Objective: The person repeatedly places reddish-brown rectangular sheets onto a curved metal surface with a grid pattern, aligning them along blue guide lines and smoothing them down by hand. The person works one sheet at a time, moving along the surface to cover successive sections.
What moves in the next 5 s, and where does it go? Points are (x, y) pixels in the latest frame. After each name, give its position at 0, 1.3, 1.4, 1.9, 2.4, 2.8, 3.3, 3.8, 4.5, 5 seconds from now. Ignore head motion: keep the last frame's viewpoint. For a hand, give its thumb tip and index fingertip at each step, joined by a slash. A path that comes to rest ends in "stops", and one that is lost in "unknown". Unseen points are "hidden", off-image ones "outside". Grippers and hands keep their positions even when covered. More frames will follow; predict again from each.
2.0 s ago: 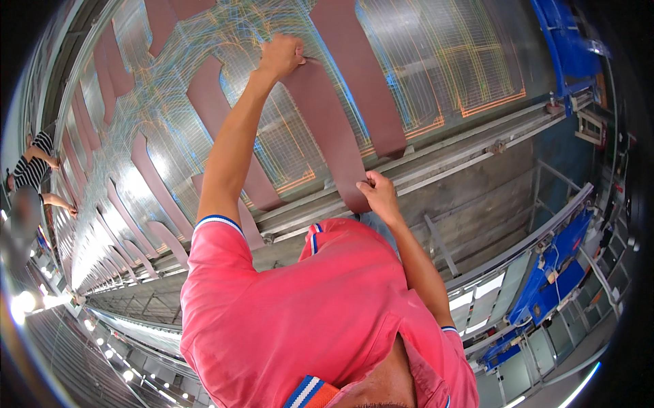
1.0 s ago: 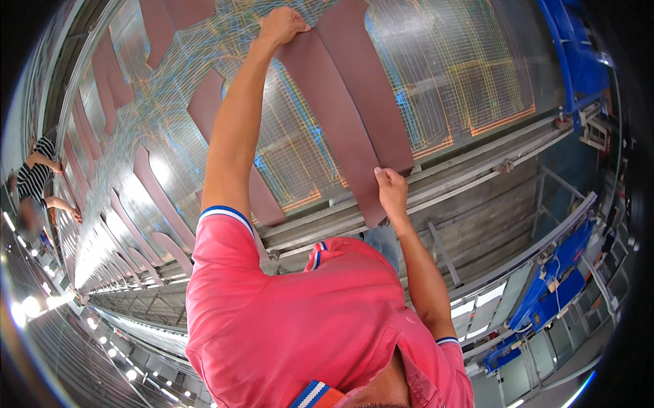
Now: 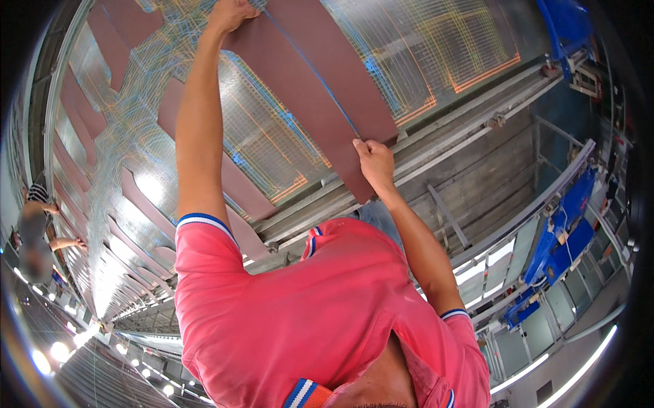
reddish-brown sheet: (301, 97) (300, 97) (299, 97) (301, 98) (301, 99) (303, 100) (301, 97) (303, 94) (295, 77) (299, 86)
left hand: (256, 11)/(246, 13) (254, 11)/(244, 14) (253, 11)/(244, 13) (254, 10)/(244, 12) (256, 11)/(246, 14) (259, 12)/(249, 14) (275, 23)/(251, 8) (298, 14)/outside (351, 146)/(356, 106) (351, 167)/(347, 148)
right hand: (357, 140)/(363, 155) (356, 139)/(363, 151) (356, 138)/(363, 151) (357, 138)/(364, 151) (357, 137)/(366, 151) (357, 139)/(366, 152) (358, 138)/(369, 152) (359, 138)/(370, 152) (356, 167)/(361, 157) (393, 178)/(390, 172)

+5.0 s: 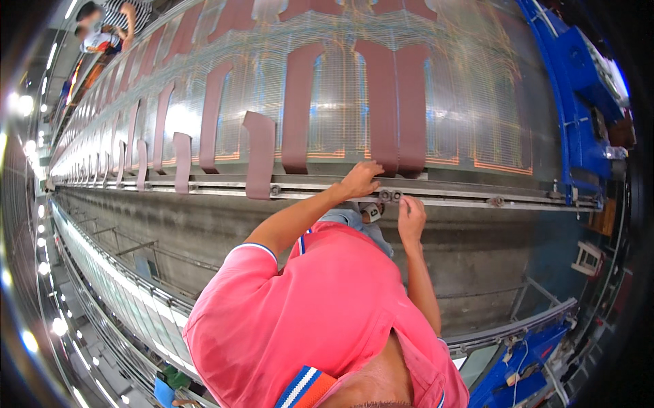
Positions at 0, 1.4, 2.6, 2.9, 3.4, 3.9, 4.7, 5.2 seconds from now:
reddish-brown sheet: (261, 153) (242, 148) (282, 119) stops
left hand: (375, 184)/(381, 169) (256, 99)/(266, 100) (295, 63)/(293, 62) stops
right hand: (404, 200)/(404, 197) (251, 168)/(258, 167) (291, 167)/(293, 173) stops

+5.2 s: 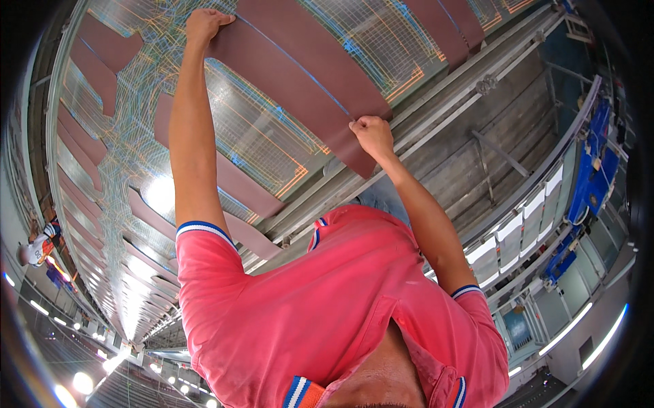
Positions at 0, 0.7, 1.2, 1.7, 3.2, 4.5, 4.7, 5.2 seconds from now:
reddish-brown sheet: (252, 238) (252, 238) (252, 238) (252, 238) (252, 238) (272, 284) (254, 256) (205, 212)
left hand: (232, 17)/(224, 20) (237, 20)/(224, 23) (309, 54)/(280, 25) (298, 40)/(271, 17) (252, 192)/(249, 186) (247, 232)/(258, 212) (226, 204)/(222, 201) (164, 161)/(161, 155)
right hand: (351, 123)/(357, 130) (352, 123)/(359, 129) (354, 121)/(359, 127) (352, 119)/(359, 123) (362, 126)/(361, 122) (291, 275)/(290, 269) (286, 253)/(281, 238) (268, 213)/(270, 209)

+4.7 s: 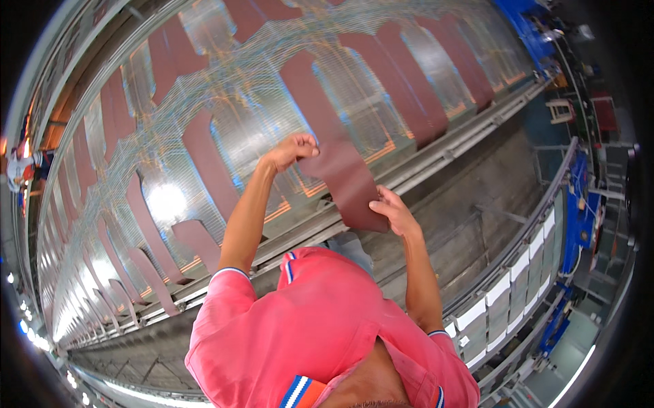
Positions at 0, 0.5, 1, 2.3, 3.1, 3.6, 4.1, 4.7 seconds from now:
reddish-brown sheet: (349, 186) (290, 159) (295, 149) (290, 138) (288, 137) (292, 134) stops
left hand: (316, 150)/(312, 148) (251, 108)/(250, 104) (268, 88)/(265, 91) (271, 82)/(265, 81) (270, 79)/(264, 80) (269, 78)/(265, 79) (269, 78)/(264, 79) (290, 95)/(277, 76)
right hand: (370, 206)/(364, 195) (330, 197)/(332, 196) (336, 190)/(336, 194) (335, 176)/(342, 188) (331, 174)/(336, 187) (331, 174)/(334, 185) (329, 180)/(339, 197) (333, 183)/(346, 202)

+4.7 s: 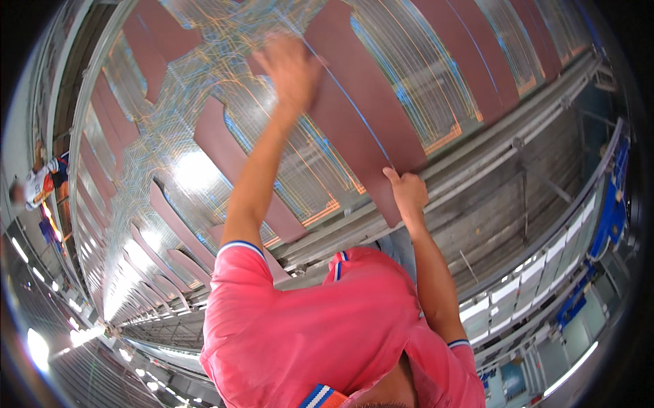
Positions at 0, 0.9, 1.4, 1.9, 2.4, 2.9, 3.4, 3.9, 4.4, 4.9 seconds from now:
reddish-brown sheet: (342, 128) (338, 127) (345, 108) (342, 114) stops
reddish-brown sheet: (274, 267) (274, 267) (274, 267) (274, 267) (274, 267) (249, 252) (245, 274) (221, 265) (225, 258) (228, 224)
left hand: (323, 62)/(300, 40) (390, 173)/(381, 139) (381, 161)/(381, 129) (381, 199)/(378, 185) (345, 271)/(338, 264) (258, 237)/(250, 234) (232, 238)/(239, 227) (204, 219)/(205, 200) (200, 193)/(198, 189) (203, 138)/(201, 133)
right hand: (386, 169)/(400, 186) (397, 176)/(408, 171) outside unknown

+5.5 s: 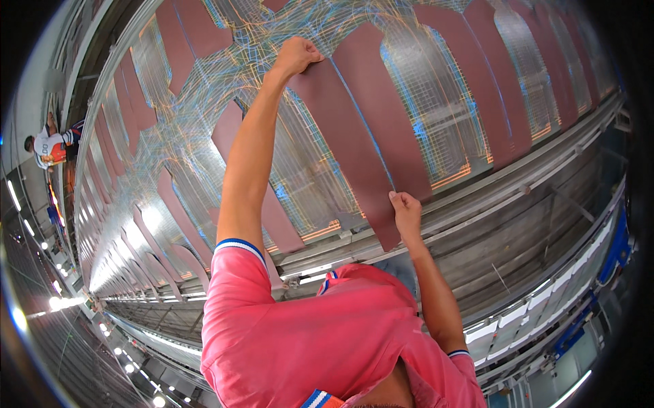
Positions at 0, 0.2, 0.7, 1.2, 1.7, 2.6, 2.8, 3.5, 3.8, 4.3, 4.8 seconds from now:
left hand: (322, 57)/(315, 59) (323, 59)/(316, 60) (322, 58)/(316, 59) (319, 56)/(311, 58) (316, 54)/(310, 55) (320, 56)/(313, 57) (323, 56)/(308, 50) (356, 85)/(342, 57) (393, 198)/(390, 164) (379, 186)/(383, 161) (326, 206)/(325, 197)
right hand: (393, 192)/(393, 202) (393, 192)/(393, 202) (392, 191)/(395, 202) (389, 189)/(392, 200) (390, 188)/(391, 201) (391, 187)/(393, 200) (391, 187)/(395, 201) (390, 186)/(393, 198) (398, 205)/(409, 207) (416, 235)/(421, 232) (420, 232)/(422, 228)

